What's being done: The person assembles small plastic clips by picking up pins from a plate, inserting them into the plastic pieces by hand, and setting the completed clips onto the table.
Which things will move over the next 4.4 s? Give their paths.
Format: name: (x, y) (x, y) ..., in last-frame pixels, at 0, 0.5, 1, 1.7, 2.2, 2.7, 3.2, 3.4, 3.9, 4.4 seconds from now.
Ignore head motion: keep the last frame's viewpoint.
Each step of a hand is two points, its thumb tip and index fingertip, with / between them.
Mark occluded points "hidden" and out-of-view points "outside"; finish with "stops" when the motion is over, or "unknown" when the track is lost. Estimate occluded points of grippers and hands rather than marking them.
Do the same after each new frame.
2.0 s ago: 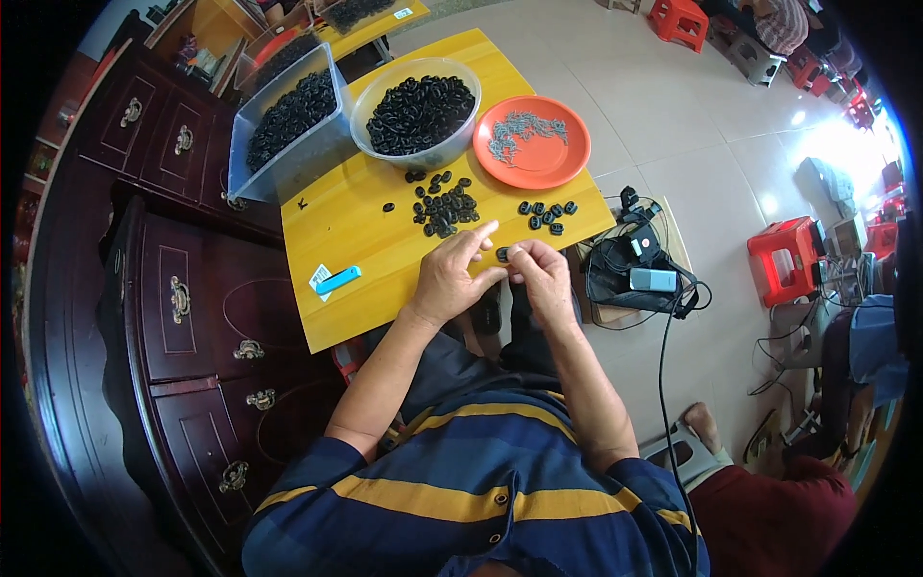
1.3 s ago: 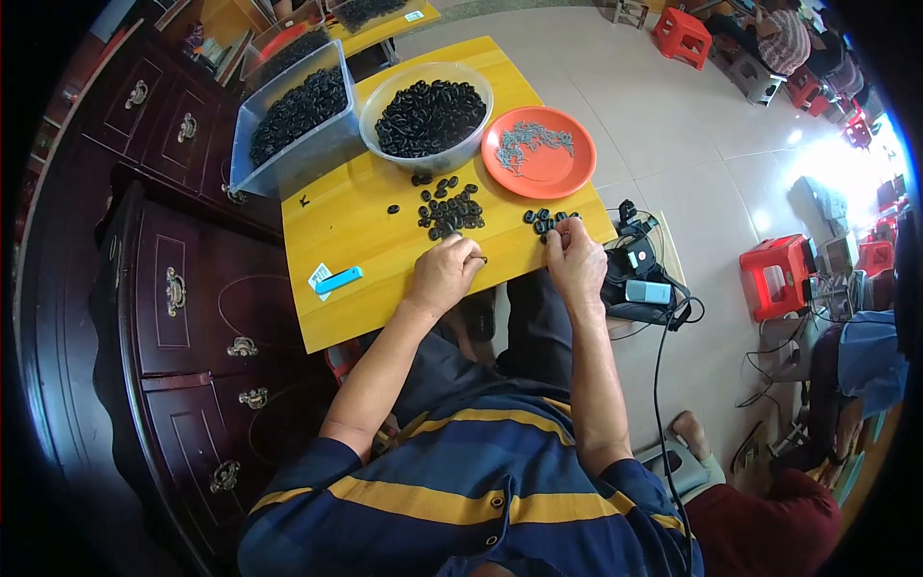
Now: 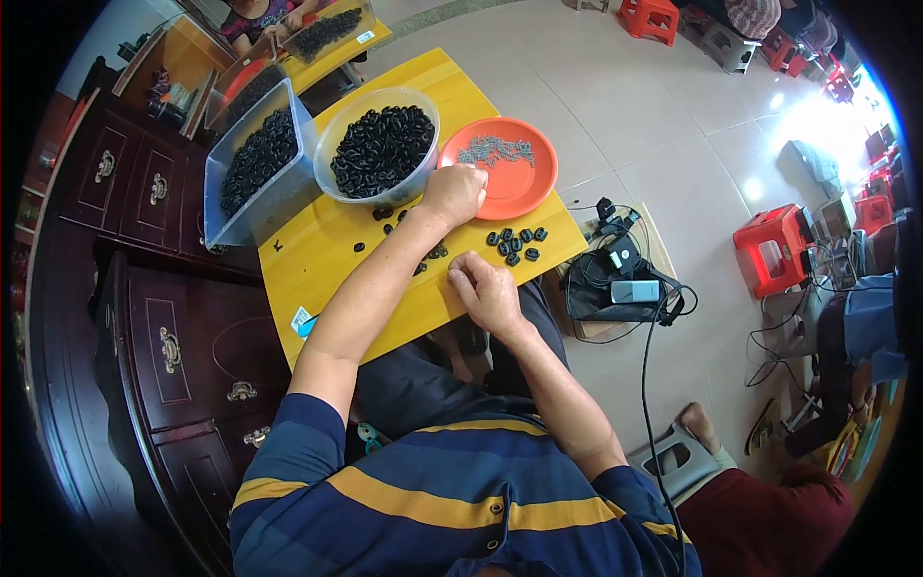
black plastic clip: hidden hidden (448, 282) (430, 297) (436, 295) (442, 284) stops
small metal pin: hidden (468, 176) (433, 277) (420, 295) (426, 292) hidden hidden hidden hidden hidden
left hand: (481, 190)/(477, 189) (470, 191)/(467, 191) (424, 281)/(429, 278) (415, 296)/(411, 285) (423, 294)/(421, 284) (412, 286)/(409, 267) (408, 265)/(409, 252) (413, 266)/(414, 254) (415, 264)/(407, 261) (414, 276)/(418, 260)
right hand: (453, 273)/(457, 270) (453, 275)/(457, 271) (452, 283)/(448, 276) (432, 300)/(432, 291) (438, 298)/(438, 292) (443, 288)/(443, 282) (449, 278)/(446, 274) stops

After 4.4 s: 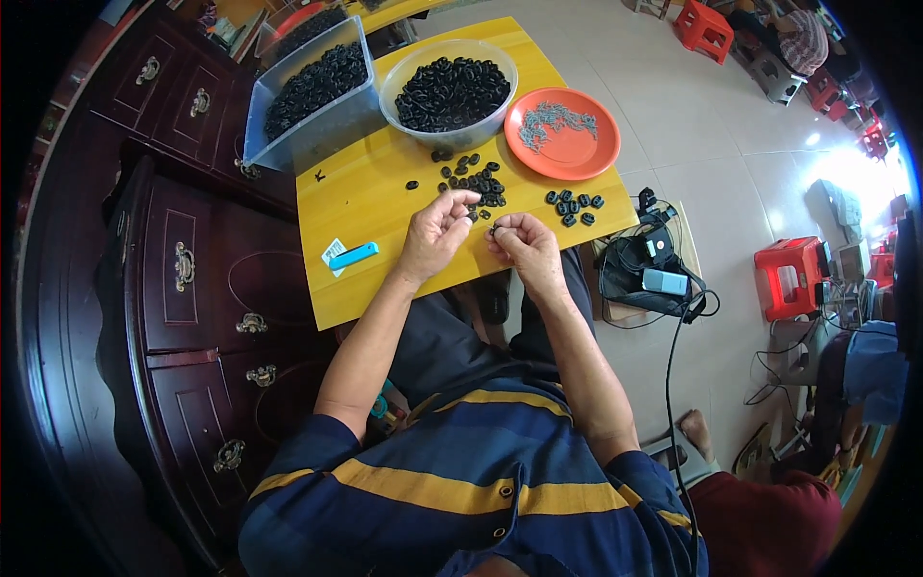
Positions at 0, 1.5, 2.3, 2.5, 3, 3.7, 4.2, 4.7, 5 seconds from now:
black plastic clip: (492, 231) (487, 240) (487, 239) (487, 241) (488, 242) (500, 242) (555, 216) stops
black plastic clip half: (470, 211) (480, 237) (485, 238) (485, 240) (485, 241) hidden hidden hidden hidden
left hand: (468, 221)/(475, 205) (478, 244)/(483, 229) (490, 254)/(492, 220) (490, 253)/(490, 226) (489, 250)/(491, 231) (500, 252)/(499, 229) (484, 225)/(485, 209) (490, 220)/(489, 220) (507, 220)/(505, 218)
right hand: (498, 229)/(496, 226) (493, 239)/(491, 235) (497, 233)/(489, 239) (498, 236)/(493, 239) (499, 235)/(495, 240) (512, 235)/(506, 240) (563, 213)/(566, 212) (507, 225)/(505, 232) (523, 215)/(519, 224)

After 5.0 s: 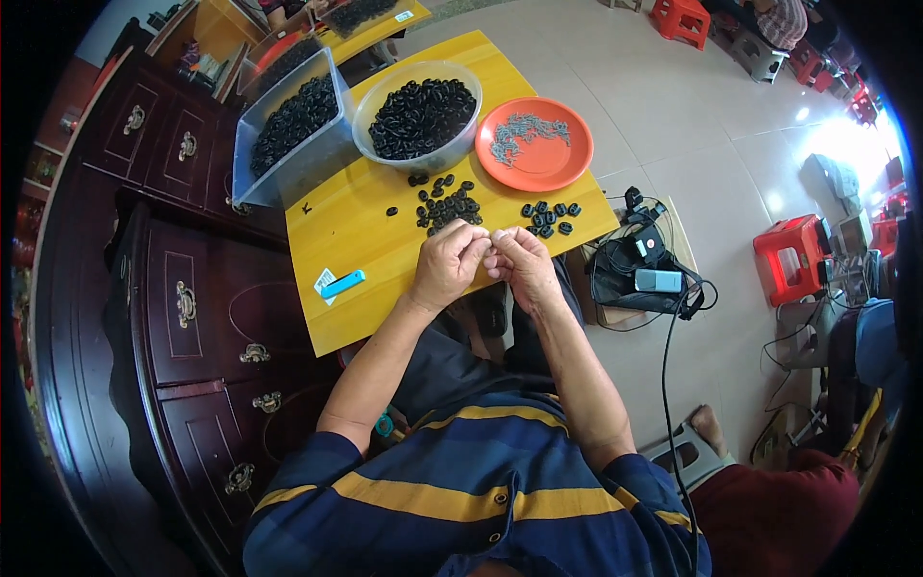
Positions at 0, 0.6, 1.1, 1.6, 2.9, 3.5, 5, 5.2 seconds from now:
left hand: (483, 239)/(481, 237) (518, 155)/(516, 152) (518, 151)/(514, 149) (520, 153)/(519, 149) (454, 268)/(450, 266) (451, 262)/(449, 260) (436, 237)/(434, 225) (435, 239)/(431, 230)
right hand: (500, 231)/(498, 240) (477, 255)/(477, 247) (477, 254)/(478, 247) (481, 252)/(480, 248) (466, 259)/(461, 269) (469, 260)/(466, 253) (483, 252)/(482, 247) (483, 253)/(481, 248)

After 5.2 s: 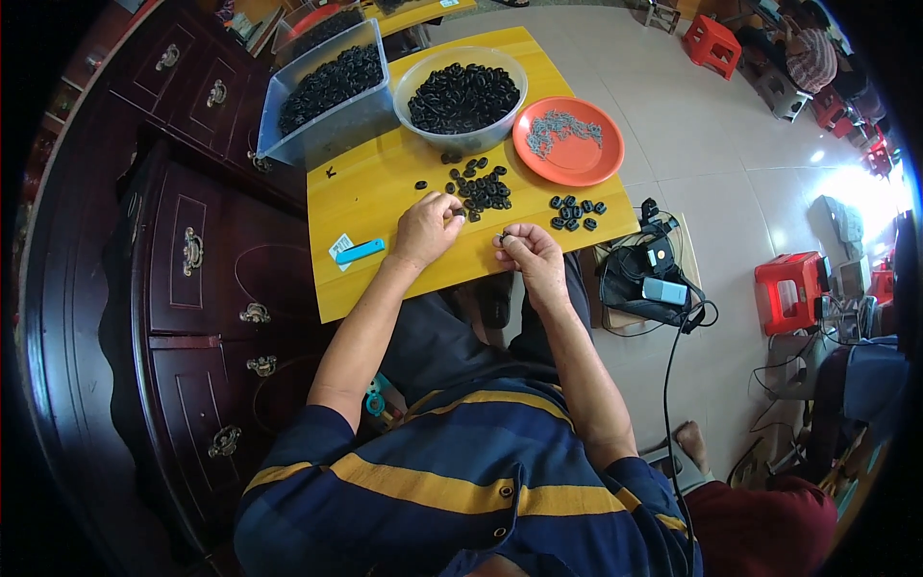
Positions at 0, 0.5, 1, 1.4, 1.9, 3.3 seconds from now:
black plastic clip half: (459, 212) (458, 221) (469, 221) (475, 227) stops
left hand: (460, 218)/(457, 209) (459, 227)/(453, 219) (464, 228)/(471, 219) (460, 214)/(462, 206) (479, 230)/(482, 223) (478, 241)/(482, 225)

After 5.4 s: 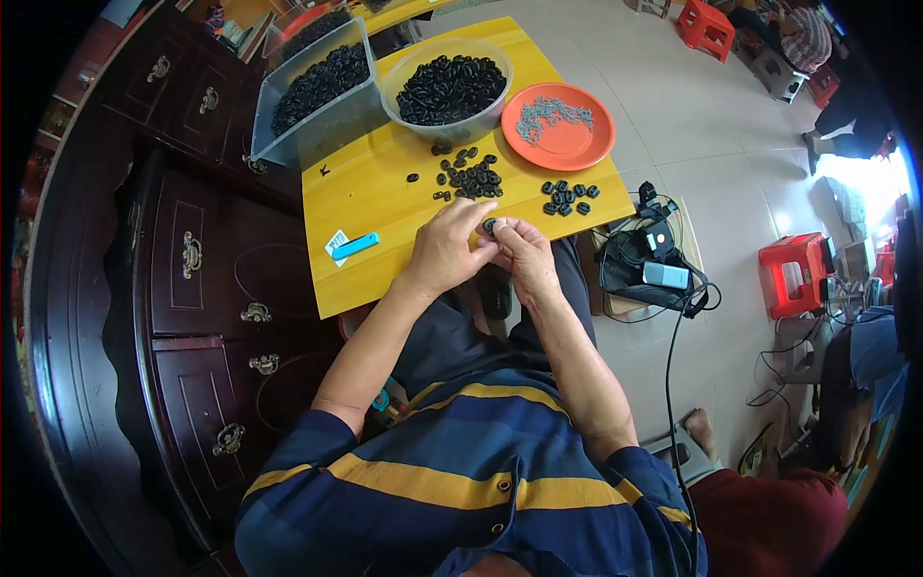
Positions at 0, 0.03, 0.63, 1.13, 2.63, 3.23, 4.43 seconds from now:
black plastic clip: (489, 225) (489, 225) (490, 229) (490, 228) (503, 232) (532, 213) hidden
left hand: (492, 238)/(494, 205) (492, 237)/(494, 205) (491, 239)/(491, 217) (490, 237)/(493, 214) (504, 236)/(507, 222) (534, 224)/(534, 206) (556, 274)/(568, 251)
right hand: (499, 222)/(492, 226) (499, 222)/(492, 226) (501, 223)/(494, 227) (502, 222)/(494, 227) (515, 229)/(506, 232) (577, 246)/(557, 247) (564, 236)/(544, 229)

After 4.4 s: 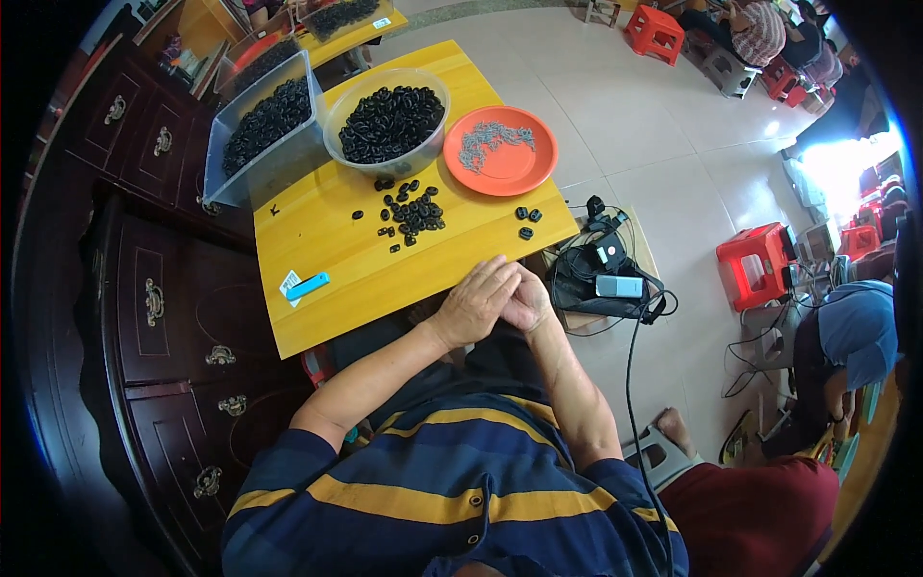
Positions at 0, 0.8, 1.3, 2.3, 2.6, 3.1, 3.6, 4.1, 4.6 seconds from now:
left hand: (504, 300)/(515, 276) (542, 282)/(544, 236) (511, 315)/(521, 284) (401, 297)/(401, 287) (396, 296)/(396, 284) (395, 292)/(397, 283) (411, 243)/(413, 231) (480, 179)/(477, 175) (479, 177)/(475, 176)
right hand: (512, 260)/(490, 255) (534, 250)/(514, 242) (537, 278)/(523, 280) (299, 51)/(297, 69) (417, 107)/(409, 111) (489, 210)/(489, 193) (496, 227)/(494, 210) (480, 233)/(481, 227) (479, 233)/(481, 228)

